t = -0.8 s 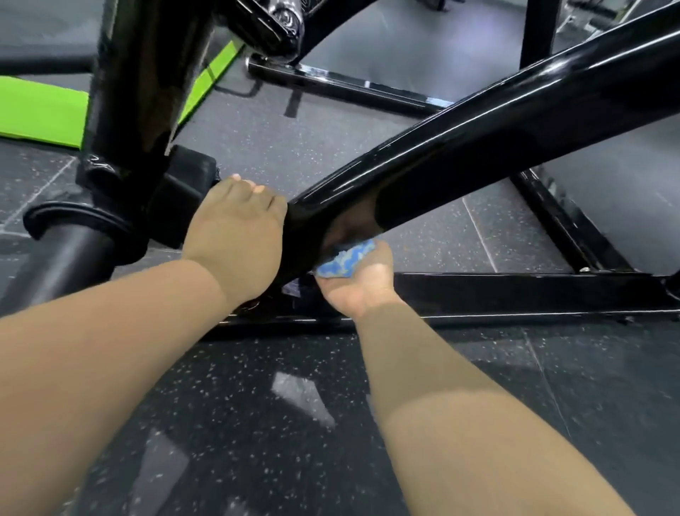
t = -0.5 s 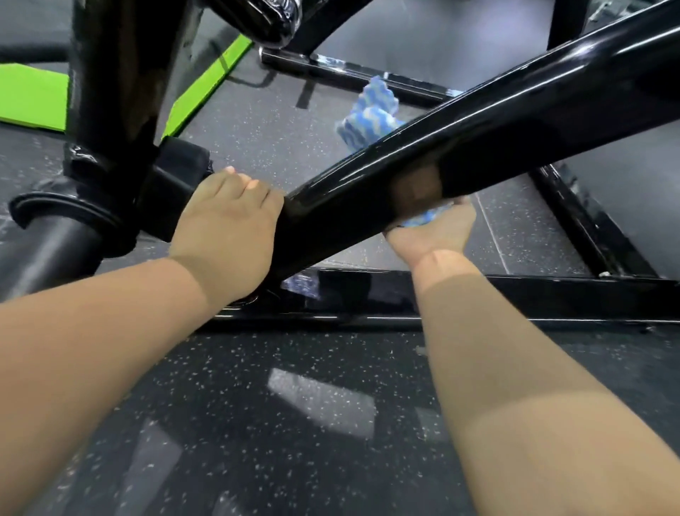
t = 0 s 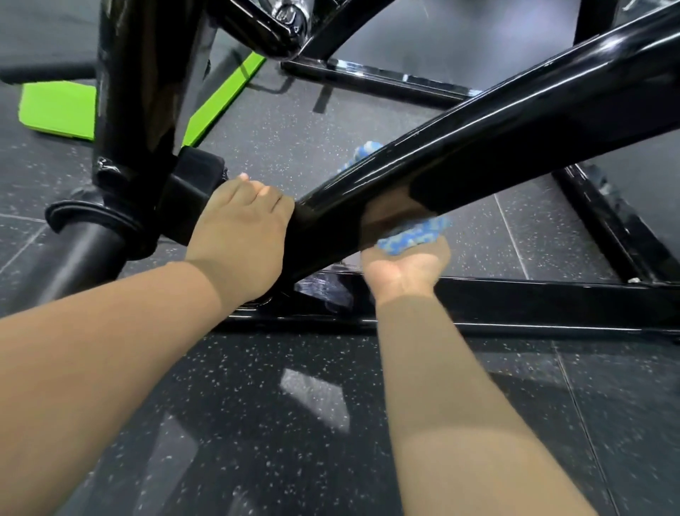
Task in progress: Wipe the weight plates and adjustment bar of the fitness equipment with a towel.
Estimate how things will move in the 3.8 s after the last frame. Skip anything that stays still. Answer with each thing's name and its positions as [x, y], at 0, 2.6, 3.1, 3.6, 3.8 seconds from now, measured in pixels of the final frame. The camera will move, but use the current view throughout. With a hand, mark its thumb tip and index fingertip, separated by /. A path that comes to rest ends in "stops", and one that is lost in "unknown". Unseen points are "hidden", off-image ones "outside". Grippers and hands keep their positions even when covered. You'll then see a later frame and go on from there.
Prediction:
blue and white zigzag towel: [409, 235] hidden [201, 221] [223, 241] [234, 247]

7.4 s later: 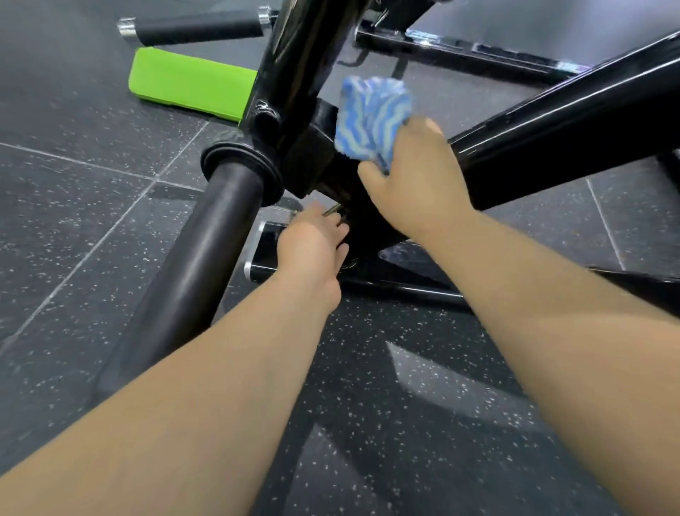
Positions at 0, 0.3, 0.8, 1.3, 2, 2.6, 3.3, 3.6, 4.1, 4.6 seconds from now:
blue and white zigzag towel: [372, 119] [372, 181] [346, 198] [327, 204] [307, 220] [364, 243] [409, 251] [382, 268] [378, 273] [381, 278]
left hand: [325, 213]/[333, 208] [374, 220]/[372, 213] [330, 215]/[326, 201] [313, 206]/[328, 200] [307, 239]/[310, 229] [356, 259]/[359, 250] [315, 266]/[294, 222] [325, 269]/[313, 211] [323, 277]/[318, 215] [311, 278]/[306, 248]
right hand: [377, 159]/[389, 173] [383, 270]/[366, 241] [404, 215]/[438, 218] [385, 229]/[405, 210] [386, 229]/[406, 210] [381, 242]/[369, 245] [419, 238]/[420, 231] [396, 243]/[393, 241] [374, 261]/[371, 261] [387, 267]/[385, 265]

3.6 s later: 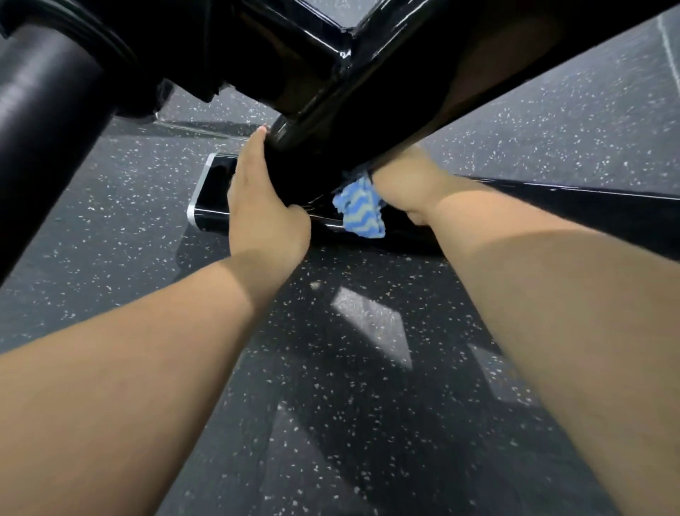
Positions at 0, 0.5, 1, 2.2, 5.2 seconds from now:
blue and white zigzag towel: [360, 206] [354, 213] [359, 220] [420, 274] hidden
left hand: [279, 210]/[255, 129] [278, 221]/[267, 136] [261, 222]/[255, 183] [364, 220]/[358, 219] unknown
right hand: [381, 171]/[372, 168] [348, 197]/[345, 198] [365, 205]/[365, 203] [429, 242]/[414, 260] unknown

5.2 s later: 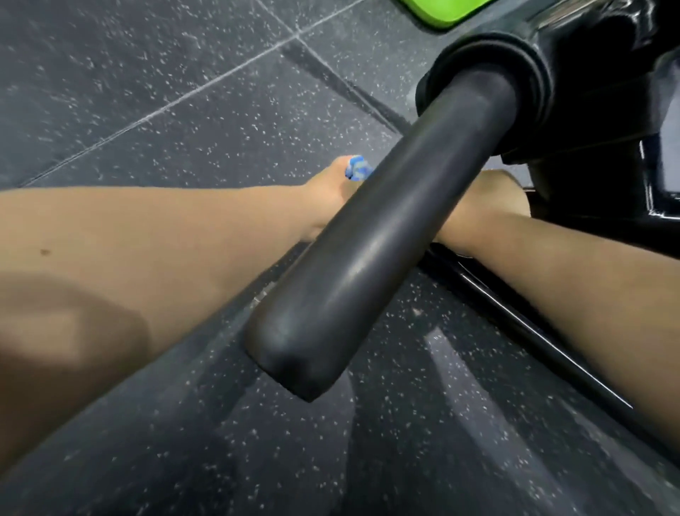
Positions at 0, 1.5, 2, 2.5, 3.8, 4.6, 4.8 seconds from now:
blue and white zigzag towel: hidden hidden hidden [368, 195] [379, 176] [400, 219] [406, 231]

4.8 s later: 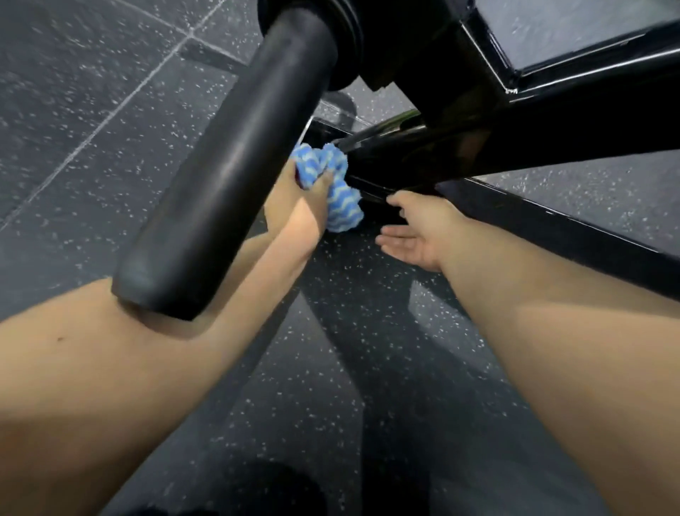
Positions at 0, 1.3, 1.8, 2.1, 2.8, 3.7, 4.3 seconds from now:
blue and white zigzag towel: [333, 186] [421, 241] [404, 212] [472, 217] [454, 203] [500, 228] [599, 256]
left hand: [326, 170]/[315, 177] [401, 242]/[415, 231] [388, 215]/[384, 206] [448, 230]/[466, 189] [424, 233]/[434, 194] [459, 221]/[478, 186] [475, 225]/[486, 194]
right hand: [384, 199]/[390, 210] [432, 243]/[430, 238] [432, 221]/[421, 195] [478, 211]/[486, 186] [476, 205]/[468, 175] [526, 231]/[519, 181] [624, 257]/[606, 244]

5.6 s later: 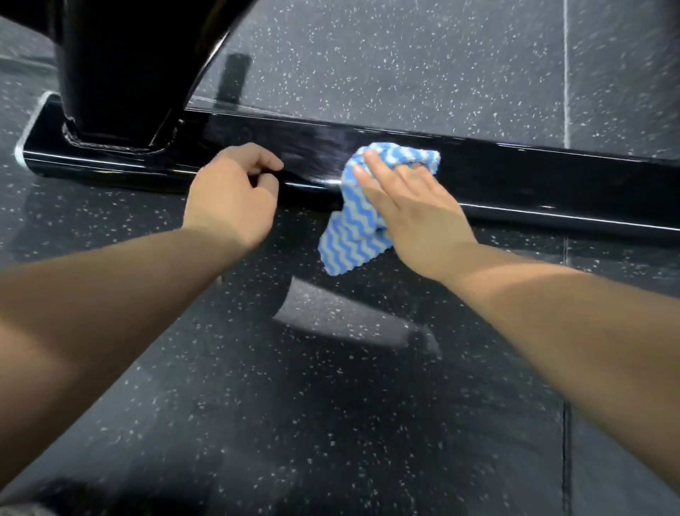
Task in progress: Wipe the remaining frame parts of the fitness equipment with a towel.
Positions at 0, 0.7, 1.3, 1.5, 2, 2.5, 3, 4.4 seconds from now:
blue and white zigzag towel: [367, 204] [472, 202] [484, 196] [452, 176] [431, 168] [480, 178] [457, 187] [367, 166]
left hand: [262, 173]/[283, 165] [452, 198]/[448, 173] [471, 199]/[477, 148] [457, 180]/[442, 133] [428, 170]/[411, 135] [484, 182]/[481, 133] [420, 231]/[449, 164] [394, 155]/[335, 139]
right hand: [397, 214]/[366, 166] [550, 235]/[589, 173] [588, 205]/[615, 176] [588, 204]/[618, 175] [591, 207]/[618, 173] [589, 211]/[611, 171] [658, 206]/[667, 169] [608, 182]/[623, 165]

